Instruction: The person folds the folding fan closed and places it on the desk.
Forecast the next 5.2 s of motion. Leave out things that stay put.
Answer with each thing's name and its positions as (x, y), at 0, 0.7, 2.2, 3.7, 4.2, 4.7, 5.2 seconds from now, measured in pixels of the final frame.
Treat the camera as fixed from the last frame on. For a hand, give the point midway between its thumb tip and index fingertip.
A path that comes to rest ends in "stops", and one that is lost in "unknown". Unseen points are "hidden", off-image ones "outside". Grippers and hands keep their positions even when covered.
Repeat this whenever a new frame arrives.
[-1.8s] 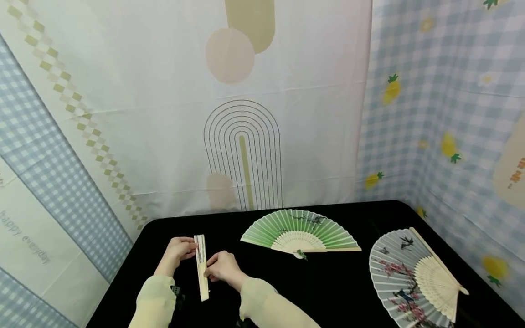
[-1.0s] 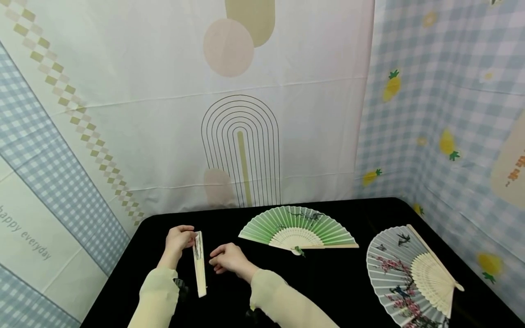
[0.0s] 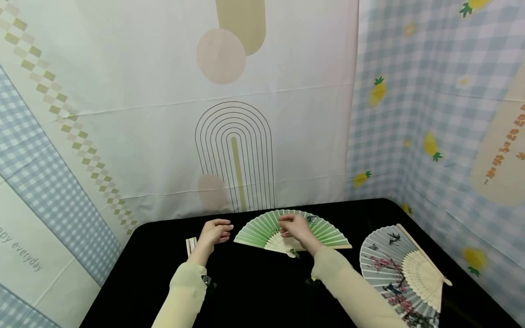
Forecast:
green folding fan: (289, 231) (289, 231) (290, 232) (290, 229) (287, 219) (281, 199) hidden
left hand: (232, 224) (238, 227) (238, 235) (239, 235) (235, 230) (222, 217) unknown
right hand: (281, 221) (328, 224) (345, 241) (346, 244) (345, 233) (341, 214) unknown

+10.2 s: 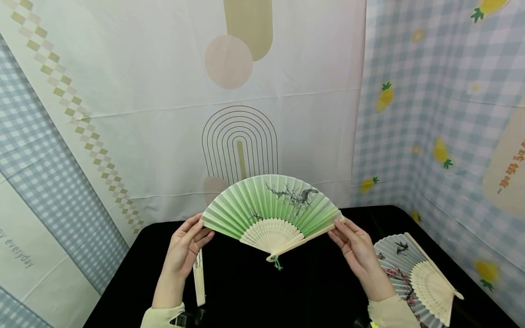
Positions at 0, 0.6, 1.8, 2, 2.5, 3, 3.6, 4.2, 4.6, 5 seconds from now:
green folding fan: (272, 215) (273, 219) (271, 233) (272, 235) (272, 238) (272, 241) (271, 244) (273, 245) (275, 239) (274, 235)
left hand: (205, 217) (208, 217) (219, 222) (220, 223) (224, 223) (226, 223) (230, 224) (233, 225) (231, 220) (242, 222)
right hand: (338, 218) (336, 219) (328, 224) (327, 224) (324, 226) (322, 227) (319, 229) (318, 230) (322, 225) (324, 220)

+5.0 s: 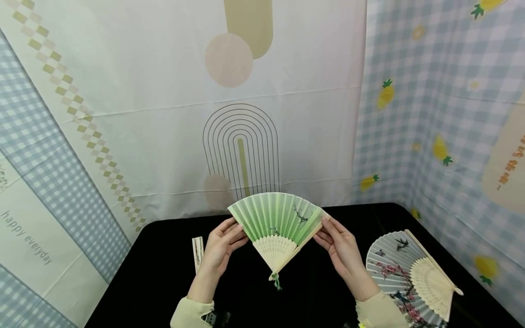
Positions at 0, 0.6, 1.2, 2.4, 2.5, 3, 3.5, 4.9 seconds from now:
green folding fan: (275, 232) (274, 222) (274, 217) (273, 214) (272, 214) (275, 216) (276, 218) (277, 225)
left hand: (243, 220) (253, 221) (250, 218) (251, 215) (251, 215) (255, 216) (259, 216) (265, 220)
right hand: (324, 217) (322, 210) (306, 220) (297, 219) (296, 219) (296, 219) (296, 220) (292, 224)

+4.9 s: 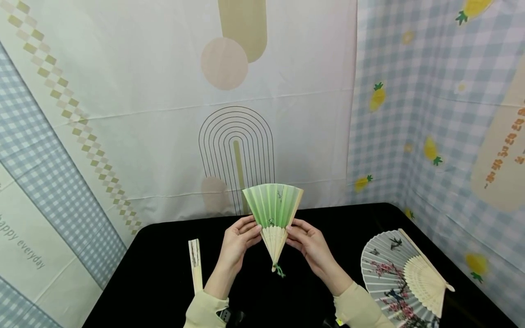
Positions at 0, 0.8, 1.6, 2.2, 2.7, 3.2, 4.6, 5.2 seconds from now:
green folding fan: (273, 225) (274, 228) (275, 231) (275, 231) (274, 233) (274, 235) stops
left hand: (261, 221) (264, 223) (268, 226) stops
right hand: (288, 224) (286, 226) (284, 228) (283, 229) (282, 230) (281, 231) stops

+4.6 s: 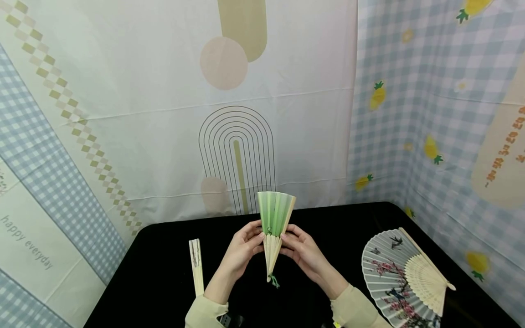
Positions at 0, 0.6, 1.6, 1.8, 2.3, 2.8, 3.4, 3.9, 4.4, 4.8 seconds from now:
green folding fan: (273, 234) (273, 237) (272, 238) (271, 238) (271, 239) (271, 239) (270, 241) (269, 242) (267, 241) (263, 239)
right hand: (280, 231) (279, 232) (278, 232) (277, 234) (275, 236) (275, 237) (273, 239) (272, 240) (270, 243) (266, 241)

